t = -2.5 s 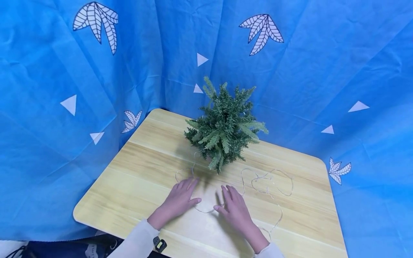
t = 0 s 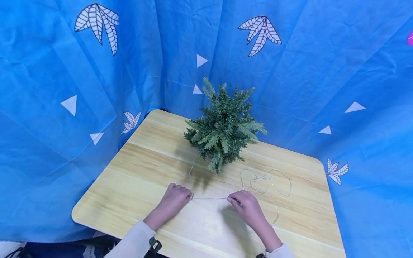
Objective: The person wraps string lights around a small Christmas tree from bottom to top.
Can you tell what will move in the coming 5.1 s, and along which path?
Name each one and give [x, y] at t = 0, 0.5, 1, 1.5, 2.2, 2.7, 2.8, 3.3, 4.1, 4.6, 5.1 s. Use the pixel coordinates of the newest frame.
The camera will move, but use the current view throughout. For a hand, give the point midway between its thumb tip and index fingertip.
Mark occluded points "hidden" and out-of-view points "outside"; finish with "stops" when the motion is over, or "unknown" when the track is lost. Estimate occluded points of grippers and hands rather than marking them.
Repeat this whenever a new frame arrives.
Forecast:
thin wire string lights: [223, 199] [229, 193] [232, 187] [235, 184] [236, 179] [237, 178] [237, 178] [235, 185] [242, 173] [245, 169] [249, 169]
left hand: [188, 199] [181, 195] [175, 185] [171, 173] [171, 160] [170, 153] [170, 152] [170, 148] [174, 139] [175, 135] [179, 130]
right hand: [226, 201] [232, 195] [240, 189] [243, 188] [246, 185] [247, 184] [247, 184] [242, 191] [251, 180] [255, 177] [257, 176]

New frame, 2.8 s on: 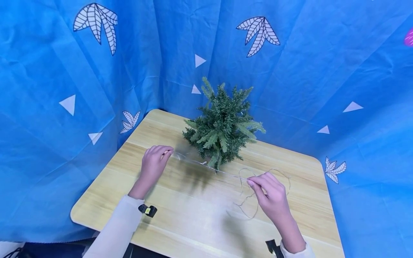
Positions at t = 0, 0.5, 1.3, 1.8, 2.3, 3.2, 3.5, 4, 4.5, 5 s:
thin wire string lights: [236, 176] [234, 183] [241, 171] [244, 168] [247, 167] [252, 165] stops
left hand: [170, 151] [169, 148] [173, 138] [174, 134] [178, 129] [186, 133] [188, 135] [185, 135] [192, 134] [228, 147]
right hand: [246, 182] [241, 189] [250, 179] [254, 176] [256, 175] [267, 173] [271, 172] stops

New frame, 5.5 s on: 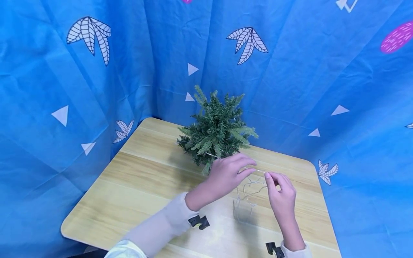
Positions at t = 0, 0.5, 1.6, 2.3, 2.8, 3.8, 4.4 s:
thin wire string lights: [259, 171] [261, 172] [260, 173] [267, 167] [271, 173] [275, 165] [278, 166]
left hand: [253, 168] [258, 169] [258, 166] [260, 162] [271, 169] [270, 160] [278, 161]
right hand: [264, 176] [263, 176] [260, 177] [268, 177] [270, 173] [272, 175] [274, 167]

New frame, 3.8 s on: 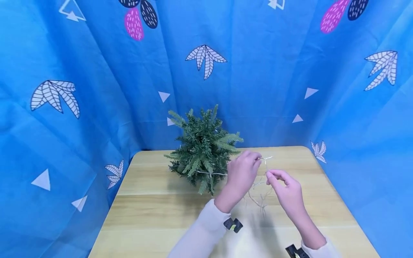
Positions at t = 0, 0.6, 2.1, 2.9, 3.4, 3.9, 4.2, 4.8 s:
thin wire string lights: [266, 162] [269, 162] [270, 156] [269, 150] [268, 149] [268, 147] [272, 149] [269, 138]
left hand: [259, 158] [267, 158] [269, 149] [268, 145] [266, 144] [262, 138] [265, 138] [267, 134]
right hand: [265, 173] [266, 164] [268, 158] [267, 153] [266, 154] [269, 156] [270, 151] [266, 141]

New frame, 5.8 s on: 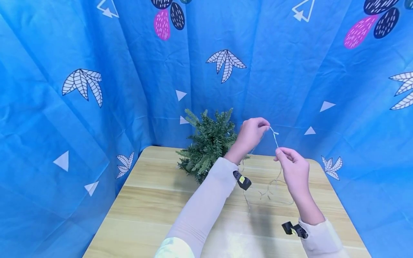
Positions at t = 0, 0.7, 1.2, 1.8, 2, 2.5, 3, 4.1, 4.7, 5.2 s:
thin wire string lights: [275, 138] [273, 133] [271, 127] [267, 130] [267, 128] [267, 117] [268, 120] [253, 105] [236, 100] [225, 107]
left hand: [268, 126] [274, 128] [266, 118] [268, 122] [268, 121] [262, 110] [267, 116] [248, 89] [227, 81] [214, 88]
right hand: [275, 149] [274, 129] [270, 136] [268, 125] [267, 122] [264, 129] [266, 124] [259, 140] [254, 146] [247, 146]

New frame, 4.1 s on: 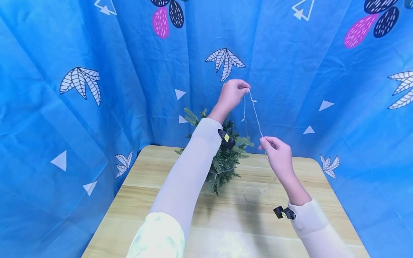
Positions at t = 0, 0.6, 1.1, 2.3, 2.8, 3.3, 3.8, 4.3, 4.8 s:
thin wire string lights: [253, 105] [236, 99] [225, 106] [206, 111] [201, 113] [194, 118] [187, 123] [185, 126] [183, 134]
left hand: [248, 89] [227, 80] [214, 87] [193, 93] [189, 97] [185, 97] [182, 98] [181, 99] [181, 110]
right hand: [259, 139] [254, 146] [247, 146] [228, 147] [220, 144] [206, 143] [191, 153] [187, 155] [185, 164]

